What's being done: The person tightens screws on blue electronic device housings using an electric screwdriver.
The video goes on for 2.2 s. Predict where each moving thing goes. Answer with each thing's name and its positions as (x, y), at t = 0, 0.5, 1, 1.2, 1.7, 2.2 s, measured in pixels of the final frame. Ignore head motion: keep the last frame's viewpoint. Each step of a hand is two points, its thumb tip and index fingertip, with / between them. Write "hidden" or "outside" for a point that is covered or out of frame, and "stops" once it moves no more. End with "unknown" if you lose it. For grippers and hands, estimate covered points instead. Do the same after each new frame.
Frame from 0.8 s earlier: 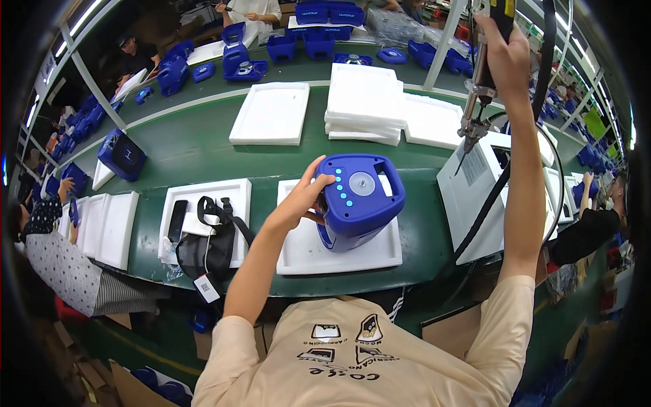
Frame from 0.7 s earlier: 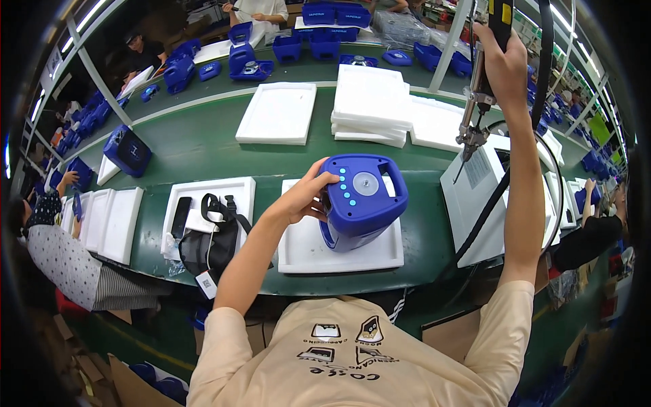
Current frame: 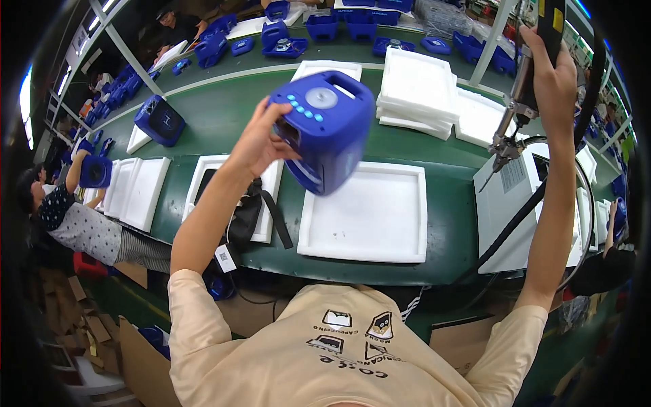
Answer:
blue speaker housing: (321, 130) (308, 63) (325, 66) (329, 66) stops
black electric screwdriver: (530, 83) (521, 103) (529, 90) (517, 78) (465, 42) (429, 37)
left hand: (293, 105)/(283, 96) (300, 48)/(279, 56) (323, 49)/(303, 60) (324, 53)/(305, 61) (342, 197)/(344, 175) (334, 210)/(336, 192)
right hand: (528, 29)/(529, 39) (496, 25)/(490, 25) (480, 21)/(477, 18) (471, 18)/(470, 11) (426, 28)/(456, 11) (286, 319)/(279, 315)

